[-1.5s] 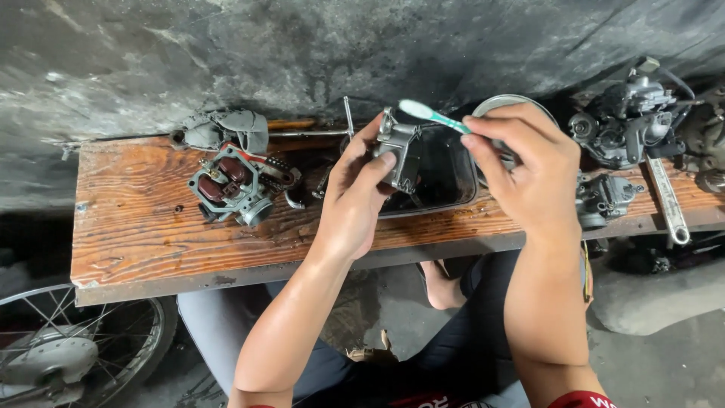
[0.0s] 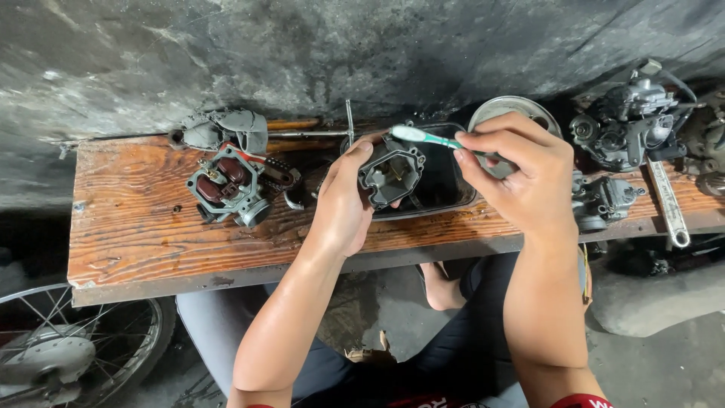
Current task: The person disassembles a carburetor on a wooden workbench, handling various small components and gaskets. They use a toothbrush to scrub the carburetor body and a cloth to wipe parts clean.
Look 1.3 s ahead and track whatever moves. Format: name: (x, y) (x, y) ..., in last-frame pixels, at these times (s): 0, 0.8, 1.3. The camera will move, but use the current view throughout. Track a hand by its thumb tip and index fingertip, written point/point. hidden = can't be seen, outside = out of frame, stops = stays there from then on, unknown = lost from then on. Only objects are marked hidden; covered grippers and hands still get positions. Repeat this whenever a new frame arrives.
gray metal carburetor float bowl: (391, 173) (390, 147) (393, 161)
green and white toothbrush: (446, 143) (467, 128) (437, 140)
left hand: (364, 147)/(394, 130) (388, 152)/(391, 117) (387, 153)/(392, 125)
right hand: (461, 152)/(464, 137) (474, 143)/(476, 125) (451, 146)/(452, 131)

